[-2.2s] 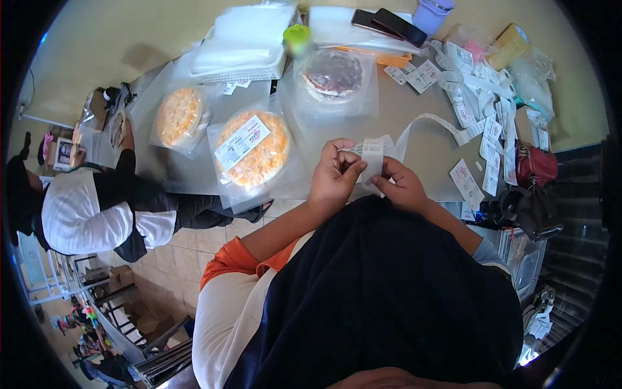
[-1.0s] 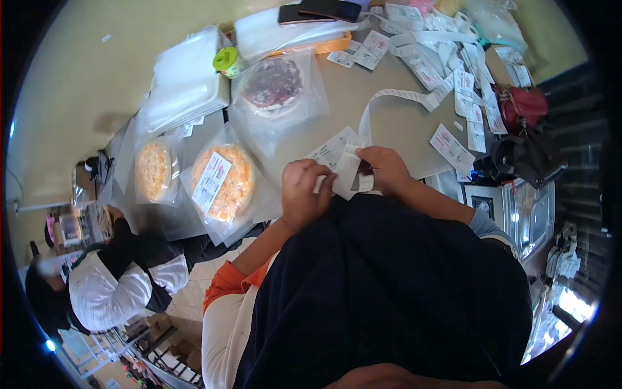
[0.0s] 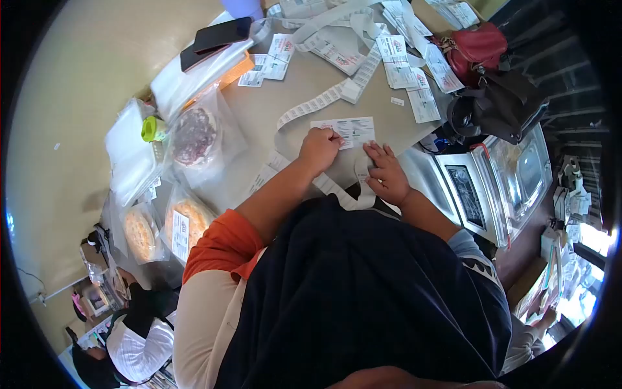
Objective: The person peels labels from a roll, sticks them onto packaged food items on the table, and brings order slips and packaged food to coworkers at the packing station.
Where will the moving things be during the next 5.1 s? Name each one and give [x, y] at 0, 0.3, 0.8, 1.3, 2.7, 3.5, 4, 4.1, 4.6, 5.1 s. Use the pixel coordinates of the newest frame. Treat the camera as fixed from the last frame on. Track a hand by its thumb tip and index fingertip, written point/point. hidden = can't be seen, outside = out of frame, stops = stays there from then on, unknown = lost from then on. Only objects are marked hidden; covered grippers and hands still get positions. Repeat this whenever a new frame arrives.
long white sticker strip: [284, 124] [291, 121] [313, 108] [294, 117] [302, 129] [300, 128] [294, 135] [292, 134] [295, 121] [265, 125]
printed white product label: [345, 131] [351, 127] [358, 134] [203, 149] [134, 236] [124, 247] [142, 246] [146, 246] [172, 244] [166, 256]
bagged cheese pizza: [139, 234] [139, 234] [139, 234] [139, 234] [139, 234] [131, 240] [130, 254] [136, 262] [178, 248] [175, 265]
left hand: [341, 141]/[338, 143] [350, 141]/[336, 138] [331, 146]/[329, 123] [202, 173]/[205, 175] [139, 227]/[139, 224] [139, 245]/[145, 252] [102, 270]/[109, 273] [98, 274]/[105, 278] [184, 285]/[186, 283] [211, 262]/[205, 260]
right hand: [370, 179]/[375, 179] [375, 177]/[378, 178] [374, 172]/[374, 174] [390, 132]/[384, 124] [358, 134]/[363, 132] [359, 133]/[365, 131] [355, 136]/[360, 132] [354, 137]/[359, 132] [364, 126]/[363, 132] [277, 180]/[281, 187]

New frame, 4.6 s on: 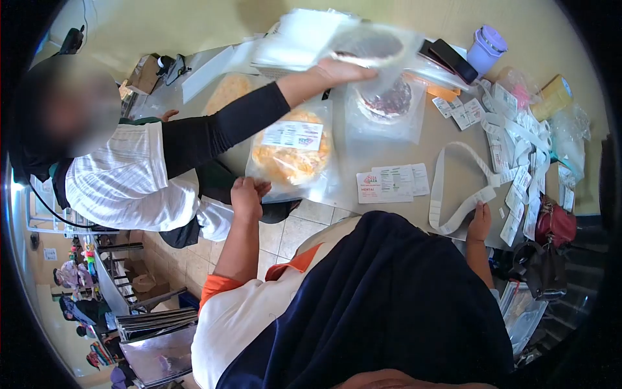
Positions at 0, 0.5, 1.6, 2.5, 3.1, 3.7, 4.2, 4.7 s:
long white sticker strip: [443, 158] [473, 146] [459, 159] [452, 161] [448, 158] [444, 154] [445, 152] [451, 154]
printed white product label: [292, 135] [312, 137] [312, 137] hidden hidden hidden hidden hidden
bagged cheese pizza: [290, 144] [304, 151] [304, 151] hidden hidden hidden hidden hidden
printed white product label: hidden [402, 180] [401, 180] [396, 180] [326, 137] [235, 115] [223, 98] [234, 102]
bagged cheese pizza: [229, 94] [229, 94] [229, 94] [229, 94] [229, 94] [229, 94] [224, 94] [245, 103]
left hand: [249, 175]/[253, 175] [333, 183]/[324, 177] [384, 187]/[379, 186] [376, 191]/[368, 172] [311, 149]/[307, 153] [241, 119]/[243, 122] [243, 99]/[235, 104] [219, 110]/[217, 107]
right hand: [479, 202]/[474, 205] [446, 181]/[437, 187] [418, 204]/[421, 201] [408, 209]/[409, 204] stops

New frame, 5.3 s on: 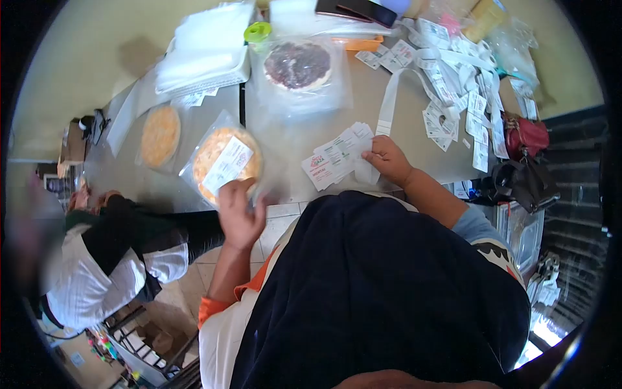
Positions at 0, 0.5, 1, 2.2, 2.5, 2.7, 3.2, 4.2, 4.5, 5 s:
long white sticker strip: [388, 105] [381, 114] [382, 108] [386, 100] [381, 104] [373, 103] [359, 101] stops
printed white product label: [346, 148] [346, 148] [346, 148] [340, 151] [315, 135] [228, 143] [183, 153] [167, 136] [171, 134] [163, 133]
left hand: [261, 196]/[252, 180] [352, 178]/[353, 166] [347, 165]/[345, 158] [324, 169]/[311, 160] [294, 148]/[293, 148] [216, 161]/[219, 160] [185, 171]/[187, 170] [163, 160]/[167, 156] [178, 149]/[179, 149] [167, 152]/[163, 153]
right hand: [363, 158]/[368, 160] [359, 162]/[362, 173] [371, 155]/[375, 162] [373, 164]/[384, 164] [367, 166]/[376, 165] [365, 164]/[374, 164] [361, 166]/[368, 163] stops

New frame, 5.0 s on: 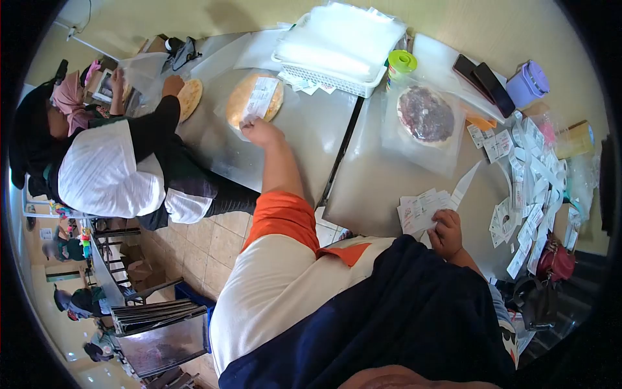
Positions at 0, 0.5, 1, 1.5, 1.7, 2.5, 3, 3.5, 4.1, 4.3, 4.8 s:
printed white product label: [259, 99] [257, 95] [259, 99] [258, 101] [258, 101] [273, 147] [280, 173] hidden hidden hidden hidden
bagged cheese pizza: [255, 101] [255, 101] [255, 101] [255, 101] [255, 101] [264, 146] [273, 171] [288, 263] [431, 343] [465, 358] [531, 377]
left hand: [255, 120]/[250, 119] [268, 107]/[246, 114] [272, 108]/[247, 109] [245, 131]/[252, 134] [254, 147]/[260, 150] [266, 182]/[271, 192] [268, 200]/[272, 209] [237, 223]/[248, 231] [437, 365]/[423, 363] [469, 379]/[450, 374] [531, 327]/[518, 328]
right hand: [432, 232]/[438, 232] [432, 233]/[438, 233] [431, 233]/[437, 233] [430, 234]/[438, 234] [430, 235]/[438, 235] [435, 230]/[441, 231] [460, 209]/[464, 212] [395, 253]/[374, 265] [422, 362]/[439, 358] [460, 375]/[465, 375] outside

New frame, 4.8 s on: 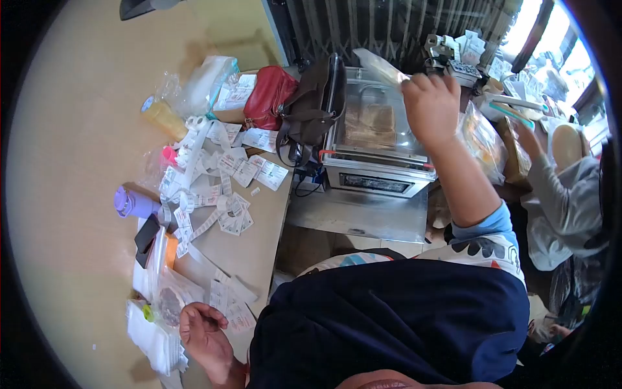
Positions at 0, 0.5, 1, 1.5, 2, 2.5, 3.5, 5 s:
long white sticker strip: [206, 263] [206, 263] [206, 263] [209, 266] [208, 256] [211, 258] [209, 246] [222, 233]
bagged cheese pizza: [381, 68] [373, 114] [373, 114] [373, 114] [373, 114] [373, 114] [373, 114] hidden
left hand: [185, 310]/[203, 310] [233, 278]/[229, 275] [248, 314]/[236, 310] [245, 321]/[231, 322] [243, 320]/[228, 324] [238, 285]/[225, 285] [218, 305]/[221, 307] [222, 314]/[206, 317]
right hand: [409, 98]/[405, 96] [344, 170]/[340, 155] [282, 233]/[272, 226] [241, 302]/[235, 303] [217, 272]/[217, 272] [228, 272]/[230, 272] [234, 245]/[231, 243] [245, 244]/[241, 243]

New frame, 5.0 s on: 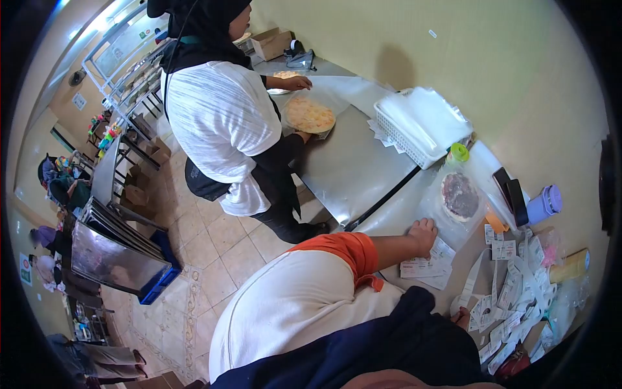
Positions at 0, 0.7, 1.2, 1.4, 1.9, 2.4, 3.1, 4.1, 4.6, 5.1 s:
printed white product label: [439, 249] [440, 244] [420, 220] [400, 212] [396, 215] stops
left hand: [427, 257]/[432, 232] [422, 236]/[427, 233] [403, 216]/[402, 216] [386, 209]/[386, 212] [380, 214]/[378, 211] stops

